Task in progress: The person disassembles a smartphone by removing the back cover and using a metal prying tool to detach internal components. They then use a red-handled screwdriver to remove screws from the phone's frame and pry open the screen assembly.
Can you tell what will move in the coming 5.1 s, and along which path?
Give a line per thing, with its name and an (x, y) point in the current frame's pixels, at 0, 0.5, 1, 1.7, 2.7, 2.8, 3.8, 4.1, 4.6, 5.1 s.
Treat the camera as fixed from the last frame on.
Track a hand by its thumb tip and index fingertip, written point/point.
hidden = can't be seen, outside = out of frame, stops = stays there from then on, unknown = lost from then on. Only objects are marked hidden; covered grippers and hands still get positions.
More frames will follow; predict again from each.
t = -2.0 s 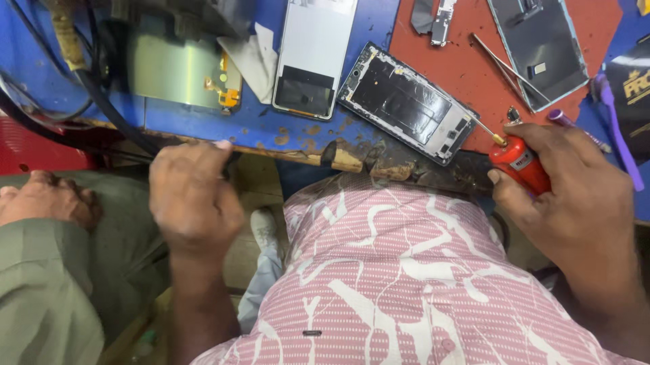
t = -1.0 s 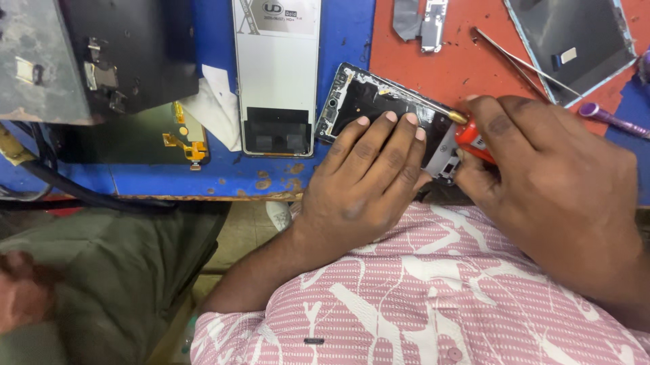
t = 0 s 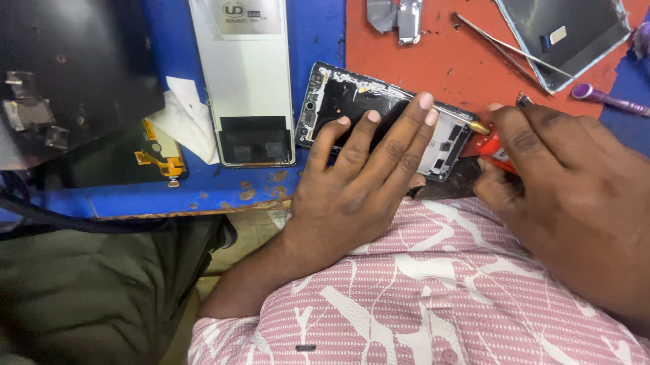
smartphone chassis with black interior: (386, 121) (383, 116) (381, 116) (380, 115) (382, 112) (398, 112) (383, 96) (396, 96) stops
red-handled electric screwdriver tool: (498, 148) (537, 157) (523, 156) (549, 164) (535, 159) (538, 156) (474, 177) (441, 164) (432, 168) (436, 169)
left hand: (417, 174)/(425, 121) (423, 172)/(411, 126) (421, 170)/(409, 125) (420, 168)/(410, 124) (420, 168)/(409, 122) (400, 161)/(394, 96) (361, 182)/(274, 108) (374, 183)/(284, 117) (380, 188)/(290, 128) (376, 187)/(288, 127)
right hand: (482, 170)/(495, 115) (515, 182)/(535, 121) (504, 172)/(522, 119) (532, 180)/(544, 125) (512, 180)/(535, 123) (512, 171)/(526, 134) (461, 190)/(468, 138) (433, 182)/(438, 126) (423, 179)/(426, 126) (429, 178)/(429, 128)

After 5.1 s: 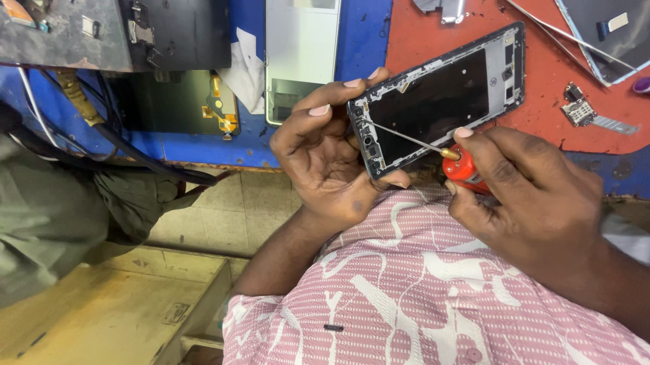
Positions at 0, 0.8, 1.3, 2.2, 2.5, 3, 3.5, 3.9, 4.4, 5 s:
red-handled electric screwdriver tool: (466, 171) (473, 181) (470, 179) (470, 186) (469, 189) (470, 195) (481, 196) (491, 195) (493, 196) (520, 193)
left hand: (406, 183)/(330, 118) (405, 181)/(327, 115) (407, 182)/(333, 117) (404, 182)/(327, 112) (404, 184)/(326, 113) (404, 183)/(326, 108) (405, 185)/(327, 101) (402, 181)/(333, 109) (402, 179)/(328, 101) (395, 177)/(317, 107)
right hand: (458, 180)/(464, 130) (468, 188)/(474, 146) (464, 186)/(469, 141) (466, 191)/(468, 151) (466, 191)/(467, 154) (465, 197)/(465, 159) (475, 202)/(477, 160) (485, 206)/(487, 177) (483, 206)/(496, 163) (508, 214)/(526, 160)

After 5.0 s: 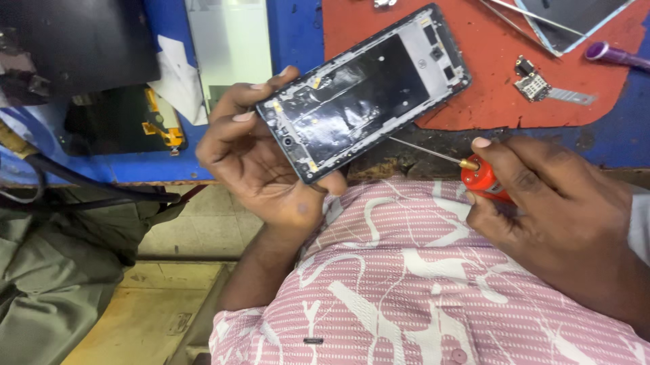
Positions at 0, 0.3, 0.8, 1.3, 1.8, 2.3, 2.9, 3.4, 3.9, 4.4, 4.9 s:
smartphone chassis with black interior: (364, 93) (356, 85) (342, 91) (267, 82) (274, 84) (305, 91) (310, 97) (312, 100) (327, 92) (349, 78) (354, 75)
red-handled electric screwdriver tool: (484, 179) (551, 156) (585, 138) (519, 161) (512, 163) (497, 166) (482, 171) (470, 175) (457, 177) (449, 177) (445, 176)
left hand: (340, 189)/(249, 124) (332, 176)/(237, 112) (309, 168)/(215, 113) (147, 83)/(185, 17) (174, 72)/(237, 44) (213, 41)/(302, 40) (226, 29)/(317, 48) (233, 40)/(320, 55) (256, 42)/(310, 56) (240, 53)/(279, 49) (243, 54)/(281, 46)
right hand: (476, 203)/(485, 145) (534, 175)/(549, 117) (557, 158)/(572, 93) (513, 167)/(512, 126) (511, 163)/(505, 127) (506, 155)/(482, 133) (492, 172)/(468, 144) (479, 168)/(453, 146) (463, 171)/(442, 148) (455, 173)/(436, 150) (451, 175)/(431, 152)

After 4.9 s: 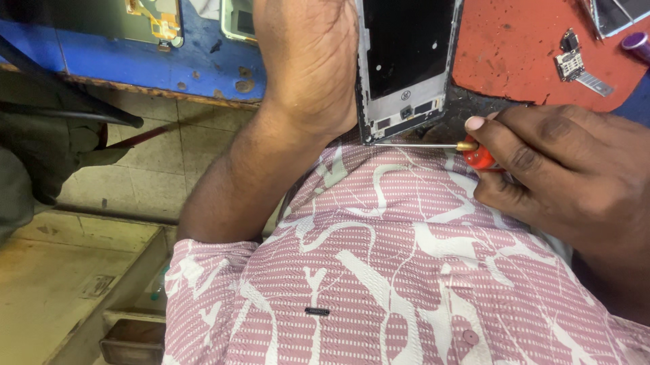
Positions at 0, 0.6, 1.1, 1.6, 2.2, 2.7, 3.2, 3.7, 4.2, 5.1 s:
smartphone chassis with black interior: (408, 28) (367, 12) outside outside outside outside outside (359, 2) (367, 3) outside
red-handled electric screwdriver tool: (480, 156) (489, 154) (484, 157) (480, 155) (479, 147) (546, 116) (587, 113) (552, 129) (527, 133) outside
left hand: outside outside outside outside outside outside outside outside outside (349, 139)/outside
right hand: (482, 156)/(478, 127) (483, 156)/(491, 120) (473, 161)/(486, 117) (469, 161)/(482, 116) (464, 156)/(480, 107) (528, 121)/(559, 73) (586, 120)/(595, 69) (552, 138)/(550, 87) (534, 138)/(526, 94) outside

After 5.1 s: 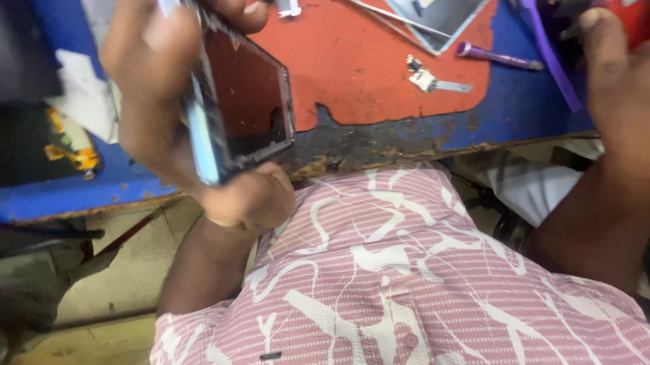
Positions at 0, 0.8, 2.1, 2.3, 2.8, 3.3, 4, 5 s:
smartphone chassis with black interior: (236, 93) (296, 111) (320, 90) (319, 92) (320, 91) (315, 95) (303, 104) (286, 104)
thin flat metal prying blade: (453, 87) (467, 95) (343, 42) (345, 50) (345, 42) (342, 56) (337, 91) (350, 94)
left hand: (225, 220)/(192, 49) (331, 190)/(260, 106) (366, 164)/(331, 81) (367, 163)/(331, 84) (366, 163)/(329, 78) (366, 170)/(334, 84) (354, 173)/(319, 101) (326, 178)/(271, 96)
right hand: (588, 56)/(620, 40) (476, 98)/(489, 93) (370, 57)/(361, 47) (367, 63)/(365, 55) (383, 51)/(366, 49) (372, 71)/(364, 59) (356, 103)/(353, 85) (366, 111)/(359, 103)

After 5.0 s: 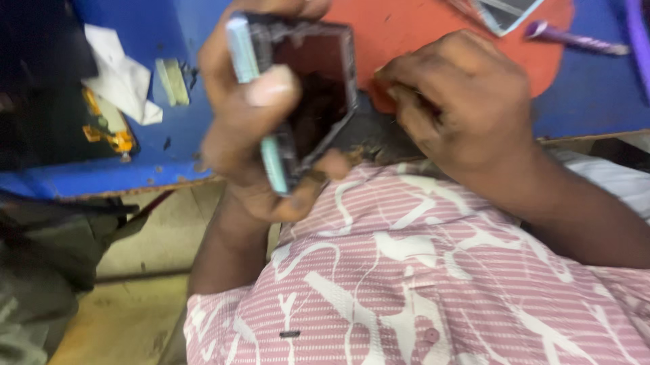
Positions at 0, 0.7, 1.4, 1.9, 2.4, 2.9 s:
smartphone chassis with black interior: (295, 96) (257, 29) (224, 43) (515, 39) (431, 23) (388, 29)
thin flat metal prying blade: (378, 76) (391, 87) (391, 87) hidden hidden hidden
purple toothbrush: (638, 41) (622, 56) (466, 25) (549, 3) outside outside
left hand: (341, 173)/(279, 88) (131, 16)/outside (93, 33)/(217, 8) (517, 105)/outside (510, 33)/outside (412, 150)/(408, 109)
right hand: (395, 95)/(387, 87) (563, 64)/(564, 45) (482, 71)/(485, 68) (583, 26)/(586, 8) (630, 25)/(625, 17) (622, 40)/(628, 34)

